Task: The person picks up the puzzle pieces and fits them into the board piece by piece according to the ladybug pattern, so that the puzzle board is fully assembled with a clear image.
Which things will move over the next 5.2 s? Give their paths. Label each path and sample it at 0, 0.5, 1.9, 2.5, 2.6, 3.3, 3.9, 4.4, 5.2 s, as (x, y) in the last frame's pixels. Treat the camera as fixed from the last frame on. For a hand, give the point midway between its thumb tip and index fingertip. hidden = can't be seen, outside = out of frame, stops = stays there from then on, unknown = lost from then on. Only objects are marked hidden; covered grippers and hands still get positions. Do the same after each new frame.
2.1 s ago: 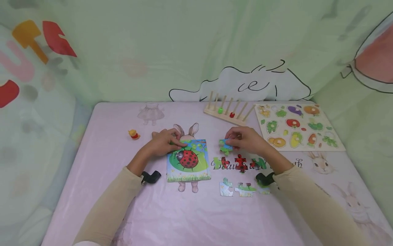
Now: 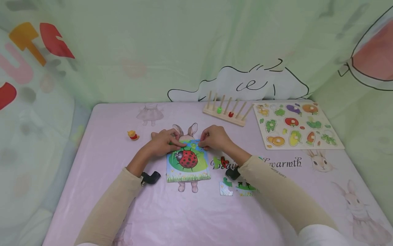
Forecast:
left hand: (193, 147) (193, 146) (203, 149) (203, 148) (204, 149) (203, 148) (203, 148) (203, 148) (189, 152)

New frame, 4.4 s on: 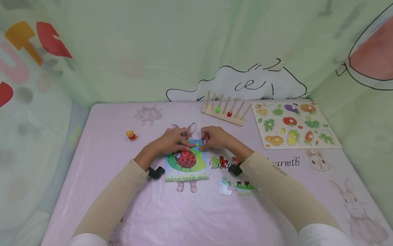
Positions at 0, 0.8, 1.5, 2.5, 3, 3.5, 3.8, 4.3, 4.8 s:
light green and red puzzle piece: (219, 162) (219, 162) (219, 162) (219, 161) (213, 159) (194, 156) (189, 156) (185, 156) (181, 156)
left hand: (202, 148) (188, 151) (184, 153) (189, 148) stops
right hand: (211, 144) (211, 144) (216, 145) (232, 160) (225, 154) (209, 152) (205, 152) (199, 153) (195, 154)

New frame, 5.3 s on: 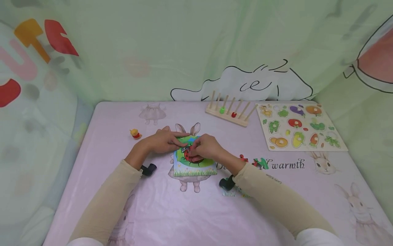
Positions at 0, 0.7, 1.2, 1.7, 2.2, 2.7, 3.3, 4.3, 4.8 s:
light green and red puzzle piece: (185, 156) (192, 149) (214, 154) (215, 154) (215, 151) (217, 153) (220, 157) (209, 156) (207, 154)
right hand: (199, 153) (205, 144) (229, 149) (225, 149) (222, 148) (225, 151) (229, 155) (222, 151) (219, 151)

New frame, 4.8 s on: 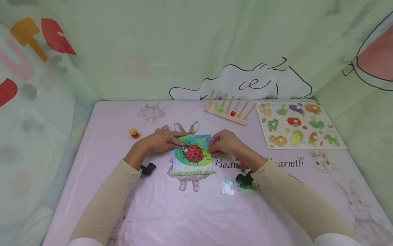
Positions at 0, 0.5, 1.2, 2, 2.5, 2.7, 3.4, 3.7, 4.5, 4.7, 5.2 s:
left hand: (192, 147) (192, 147) (192, 147) (192, 147) (194, 145) (201, 147) (210, 148) stops
right hand: (218, 150) (219, 149) (218, 149) (218, 148) (216, 145) (216, 146) (216, 146) (216, 146) (228, 147) (239, 153) (248, 158)

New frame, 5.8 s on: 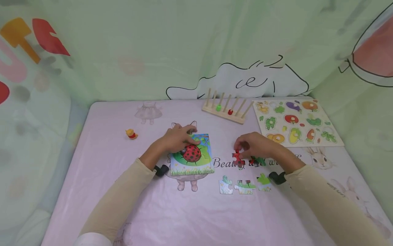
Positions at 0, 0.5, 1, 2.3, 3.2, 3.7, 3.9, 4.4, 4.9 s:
red spotted puzzle piece: (238, 158) (238, 158) (230, 156) (192, 151) stops
left hand: (205, 143) (202, 142) (199, 143) (195, 143) (196, 143) (197, 146) stops
right hand: (246, 154) (247, 154) (238, 150) (205, 146) (205, 148) (205, 148) (209, 148) (209, 148) unknown

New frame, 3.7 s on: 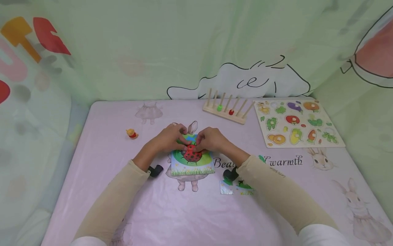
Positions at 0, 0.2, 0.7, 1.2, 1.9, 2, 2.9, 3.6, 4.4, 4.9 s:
dark green puzzle piece with ladybug head: (262, 159) (262, 159) (262, 159) (262, 159) (262, 159) (262, 159) (262, 159) (259, 162) (254, 159) (244, 158)

